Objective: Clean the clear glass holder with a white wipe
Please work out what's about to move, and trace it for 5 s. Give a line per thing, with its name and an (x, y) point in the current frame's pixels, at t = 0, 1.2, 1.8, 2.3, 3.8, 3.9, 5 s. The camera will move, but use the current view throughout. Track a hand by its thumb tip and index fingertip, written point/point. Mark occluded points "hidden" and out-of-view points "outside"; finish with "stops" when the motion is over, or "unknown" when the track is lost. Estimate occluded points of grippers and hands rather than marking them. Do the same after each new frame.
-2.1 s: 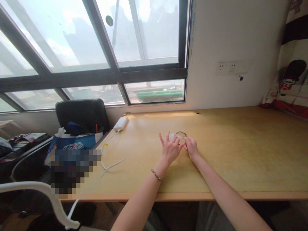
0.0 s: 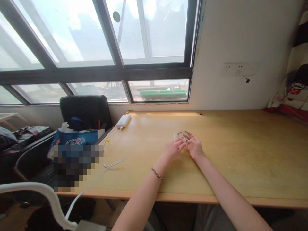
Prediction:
left hand: (185, 145)/(186, 144) (176, 145)/(182, 139) (178, 150)/(187, 142) (181, 148)/(184, 143) (185, 146)/(188, 146) (185, 146)/(188, 147) (192, 152)/(195, 142)
right hand: (188, 141)/(189, 134) (187, 139)/(187, 135) (186, 139)/(185, 138) (186, 139)/(186, 138) (190, 136)/(187, 135) (191, 134)/(188, 134) (191, 134)/(188, 140)

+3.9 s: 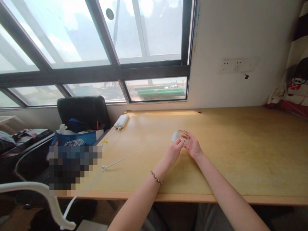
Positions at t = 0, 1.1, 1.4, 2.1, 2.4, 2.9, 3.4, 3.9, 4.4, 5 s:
white wipe: (175, 137) (178, 140) (177, 138) (180, 139) (177, 136) (177, 135) (181, 139) (181, 138) (177, 134) (174, 133)
left hand: (182, 146)/(185, 147) (189, 151)/(192, 141) (188, 150)/(187, 141) (188, 147)/(191, 147) (186, 148)/(183, 149) (185, 147)/(185, 144) (190, 151)/(191, 144) (192, 155)/(193, 142) (182, 145)/(184, 143) (182, 143)/(185, 138)
right hand: (188, 133)/(185, 134) (189, 134)/(185, 139) (188, 134)/(185, 140) (191, 133)/(187, 139) (189, 134)/(186, 140) (190, 134)/(187, 139) (192, 133)/(189, 137) (194, 132)/(185, 138) (192, 132)/(187, 137) (193, 133)/(188, 138)

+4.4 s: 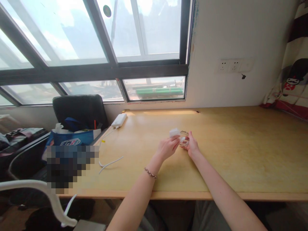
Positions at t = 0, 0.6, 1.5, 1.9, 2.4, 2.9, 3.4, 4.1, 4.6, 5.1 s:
clear glass holder: (184, 139) (185, 139) (177, 137) (176, 137) (178, 133) (183, 131) (178, 135) stops
white wipe: (175, 133) (172, 132) (171, 130) (172, 135) (171, 130) (175, 133) (170, 130) (171, 130) (176, 142) (174, 140)
left hand: (180, 144)/(182, 142) (179, 142)/(183, 137) (183, 146)/(175, 134) (179, 146)/(176, 134) (172, 136)/(174, 131) (177, 139)/(180, 136) (173, 136)/(175, 133) (172, 135)/(175, 133) (175, 138)/(177, 142) (172, 137)/(174, 139)
right hand: (190, 131)/(185, 136) (191, 132)/(186, 137) (184, 134)/(177, 137) (182, 134)/(178, 136) (182, 134)/(180, 136) (184, 134)/(186, 134) unknown

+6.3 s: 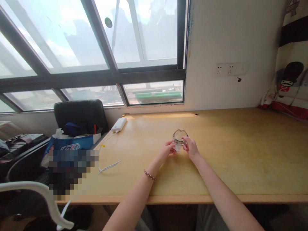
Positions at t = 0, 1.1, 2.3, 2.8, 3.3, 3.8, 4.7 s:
clear glass holder: (180, 137) (170, 138) (204, 126) (213, 125) (214, 125) stops
white wipe: (178, 146) (164, 137) (173, 139) (175, 141) (172, 136) (179, 146) (180, 146)
left hand: (177, 144)/(178, 144) (169, 139)/(168, 140) (172, 141)/(173, 142) (174, 142)/(176, 143) (171, 138)/(173, 138) (176, 144)/(179, 142) (175, 144)/(178, 144)
right hand: (184, 137)/(183, 140) (177, 141)/(179, 134) (206, 131)/(205, 130) (214, 128)/(215, 128) unknown

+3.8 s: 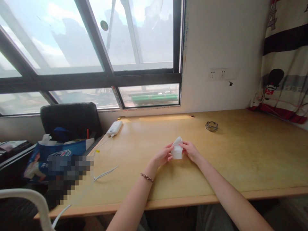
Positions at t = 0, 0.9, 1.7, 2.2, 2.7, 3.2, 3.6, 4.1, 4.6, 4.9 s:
white wipe: (177, 148) (178, 149) (177, 147) (179, 149) (177, 147) (176, 149) (181, 156) (178, 148) stops
left hand: (174, 147)/(177, 144) (174, 147)/(176, 146) (170, 145)/(172, 143) (174, 147)/(173, 149) (172, 144)/(173, 147) (171, 143)/(171, 148) (176, 148)/(175, 152) (171, 143)/(172, 147) (174, 144)/(174, 147) (179, 150)/(179, 149)
right hand: (180, 144)/(177, 145) (183, 145)/(181, 141) (183, 145)/(182, 143) (185, 145)/(181, 143) (183, 143)/(182, 142) (181, 145)/(181, 140) (179, 149)/(179, 151) (185, 140)/(184, 142) stops

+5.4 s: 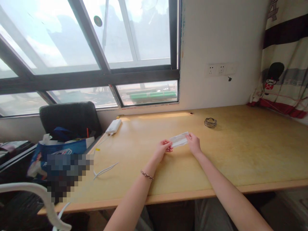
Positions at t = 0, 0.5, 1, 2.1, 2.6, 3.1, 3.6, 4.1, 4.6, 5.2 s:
white wipe: (180, 140) (185, 139) (191, 138) (218, 138) stops
left hand: (172, 142)/(171, 144) (180, 151)/(183, 146) (179, 150)/(182, 147) (177, 149)/(181, 147) (177, 149)/(181, 147) (178, 149)/(182, 147) (169, 138)/(172, 135) (177, 143)/(180, 141) (178, 145)/(182, 143) (179, 147)/(182, 145)
right hand: (187, 135)/(186, 137) (186, 142)/(185, 143) (188, 146)/(187, 147) (213, 142)/(212, 142) (214, 142)/(214, 142) (206, 138)/(204, 136) (170, 153)/(171, 138) (176, 148)/(173, 138) stops

